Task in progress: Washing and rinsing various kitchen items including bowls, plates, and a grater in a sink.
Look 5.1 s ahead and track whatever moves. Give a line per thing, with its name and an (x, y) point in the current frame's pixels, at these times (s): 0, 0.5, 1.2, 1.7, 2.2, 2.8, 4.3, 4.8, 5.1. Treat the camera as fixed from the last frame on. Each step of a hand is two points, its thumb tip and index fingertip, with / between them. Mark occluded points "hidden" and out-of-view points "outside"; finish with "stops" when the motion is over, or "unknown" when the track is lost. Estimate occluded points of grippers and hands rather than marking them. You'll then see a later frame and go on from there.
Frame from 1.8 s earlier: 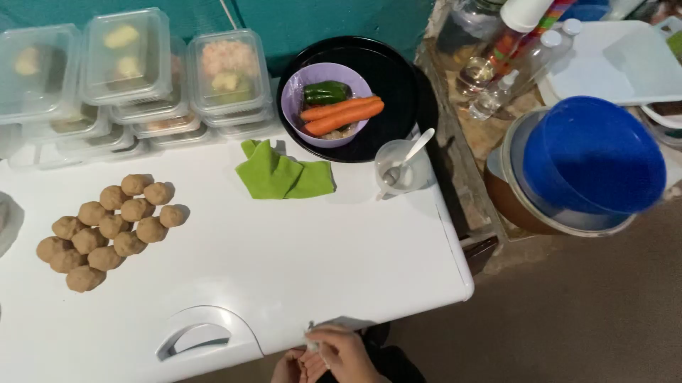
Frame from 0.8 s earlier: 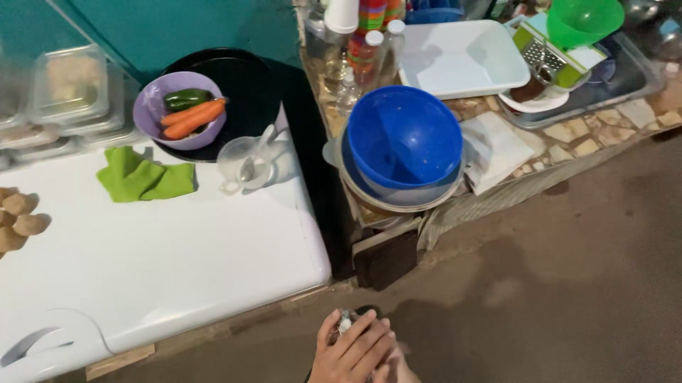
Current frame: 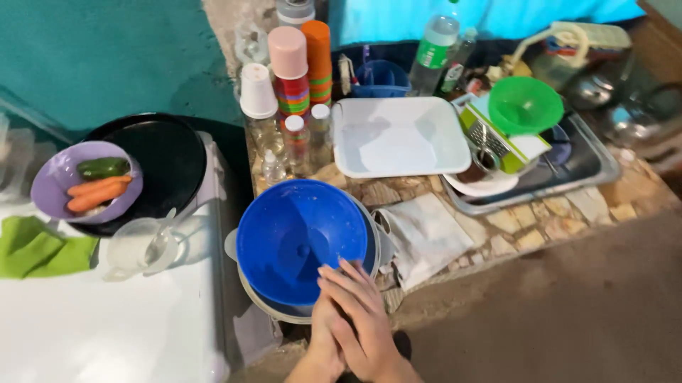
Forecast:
green plastic bowl: (524, 104) (524, 104) (524, 104) (524, 104) (524, 104) (524, 104) (551, 205) (491, 235) (467, 237)
pale dish cloth: (425, 237) (425, 237) (425, 237) (425, 237) (425, 237) (425, 237) (426, 237) (402, 224) (416, 219)
left hand: (321, 274)/(345, 264) (343, 287)/(385, 261) (348, 331)/(362, 317) (388, 317)/(382, 298) (462, 254)/(436, 230) (487, 231)/(460, 215) (368, 231)/(362, 223) (384, 262)/(374, 277) (397, 265)/(371, 276)
right hand: (348, 314)/(338, 273) (370, 236)/(374, 264) (371, 198)/(363, 181) (405, 234)/(404, 214) unknown

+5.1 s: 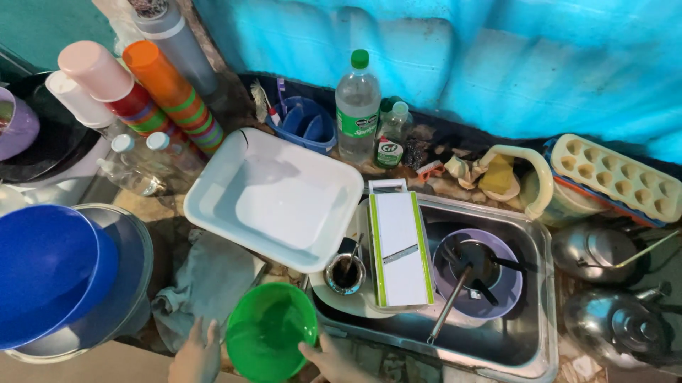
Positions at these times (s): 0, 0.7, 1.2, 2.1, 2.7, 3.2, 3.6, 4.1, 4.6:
yellow and green sponge: (498, 176) (498, 176) (479, 236) (441, 362) (447, 378) stops
green dish soap bottle: (391, 138) (391, 138) (391, 138) (391, 138) (391, 138) (401, 136) (436, 158) (418, 291) outside
cream swivel faucet spout: (533, 160) (533, 160) (506, 166) (521, 171) stops
left hand: (215, 323)/(194, 321) (350, 329)/(335, 298) (363, 331)/(358, 309) (444, 374)/(430, 331) (387, 372)/(381, 346) (366, 364)/(361, 342) (389, 319)/(396, 305) (410, 289)/(432, 279) outside/(471, 350)
right hand: (306, 345)/(313, 324) (540, 247)/(566, 226) (505, 201)/(508, 188) outside/(457, 379) (461, 352)/(469, 348) (402, 117)/(417, 97) (457, 163)/(483, 154) (522, 369)/(518, 364) (500, 380)/outside

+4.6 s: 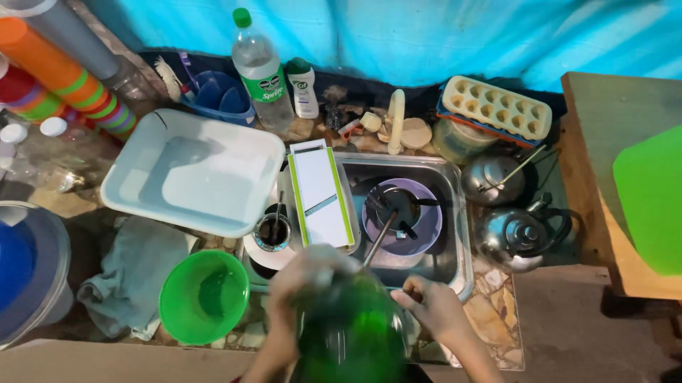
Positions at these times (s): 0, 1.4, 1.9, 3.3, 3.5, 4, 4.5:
yellow and green sponge: (365, 309) (365, 309) (365, 309) (365, 309) (365, 309) (365, 319) (402, 283)
green dish soap bottle: (350, 324) (356, 280) (330, 271) (287, 97) stops
left hand: (335, 296)/(329, 261) (389, 304)/(374, 266) (344, 284)/(338, 257) (289, 297)/(295, 288) (288, 297)/(296, 290) (329, 299)/(332, 294) (345, 311)/(344, 300)
right hand: (394, 294)/(410, 299) (416, 294)/(421, 307) (410, 301)/(399, 271) (282, 95)/(284, 56) (334, 195)/(338, 194) (367, 326)/(377, 310) (405, 278)/(404, 266)

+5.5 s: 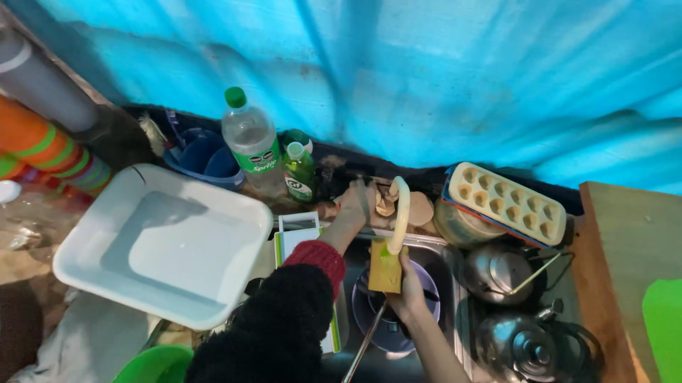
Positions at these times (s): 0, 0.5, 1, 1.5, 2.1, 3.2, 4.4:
green plastic bowl: (155, 367) (155, 367) (155, 367) (155, 367) (182, 377) (409, 382) (391, 378)
yellow and green sponge: (386, 266) (385, 264) (384, 265) (371, 271) (389, 301) (441, 332) outside
left hand: (378, 212)/(371, 188) (371, 183)/(357, 178) (373, 197)/(369, 190) (286, 266)/(291, 239) outside outside outside/(350, 334)
right hand: (405, 248)/(379, 247) (404, 252)/(382, 249) (398, 255)/(378, 253) (373, 274)/(368, 263) (402, 292)/(398, 269) (454, 338)/(449, 308) outside

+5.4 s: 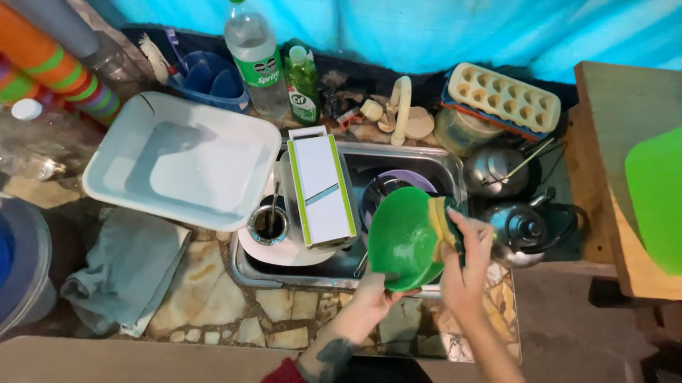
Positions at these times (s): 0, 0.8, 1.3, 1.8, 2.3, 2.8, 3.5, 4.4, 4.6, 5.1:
green plastic bowl: (407, 238) (399, 237) (386, 220) (423, 282) (471, 295) stops
yellow and green sponge: (442, 226) (434, 277) (448, 251) (462, 225) (372, 204) (365, 177) (398, 225) (580, 281) (572, 297) (568, 282)
white and green box grater: (321, 189) (321, 189) (321, 189) (321, 189) (321, 189) (323, 179) (336, 188) (520, 285) (526, 314) (524, 303)
left hand: (391, 266)/(389, 251) (389, 244)/(372, 223) (360, 229)/(345, 215) (375, 289)/(377, 248) (423, 325)/(419, 317) (340, 290)/(338, 281) (341, 248)/(298, 196) (523, 346)/(477, 261) (547, 367)/(500, 292) (454, 306)/(452, 288)
right hand: (445, 255)/(443, 222) (436, 241)/(421, 231) (439, 238)/(425, 226) (475, 241)/(462, 215) (380, 220)/(376, 200) (327, 213)/(371, 171) (403, 220)/(404, 212) (553, 287)/(575, 262) (554, 305)/(570, 281) (546, 285)/(572, 263)

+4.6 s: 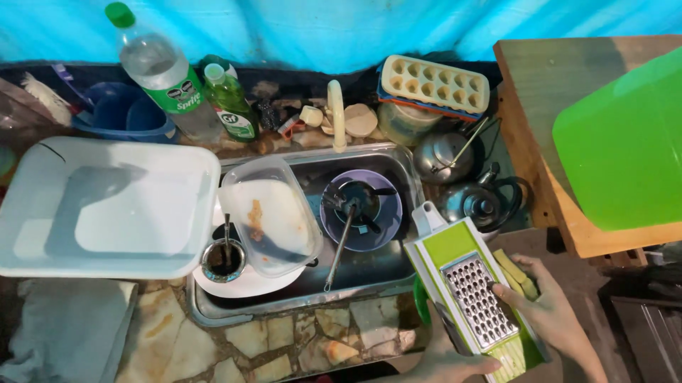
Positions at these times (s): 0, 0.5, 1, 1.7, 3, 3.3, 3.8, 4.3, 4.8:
yellow and green sponge: (515, 274) (504, 267) (315, 219) (303, 241) hidden (308, 209) (310, 212) (311, 215) (365, 203)
white and green box grater: (476, 300) (470, 294) (464, 286) stops
clear plastic food container: (271, 215) (271, 215) (266, 215) (287, 202) (258, 221) (264, 213) (287, 211) (273, 218) (297, 218)
left hand: (496, 356)/(450, 283) (408, 307)/(404, 287) (267, 273)/(252, 266) (282, 238)/(273, 206) (248, 226)/(241, 205) (253, 236)/(254, 208) (251, 240)/(270, 218) (236, 240)/(239, 209) (244, 254)/(231, 230)
right hand: (499, 287)/(512, 259) (486, 273)/(505, 248) (315, 226)/(328, 205) (297, 246)/(300, 232) (289, 218)/(269, 210) (311, 201)/(301, 191) (294, 221)/(293, 210) (314, 232)/(299, 222) (371, 211)/(375, 191)

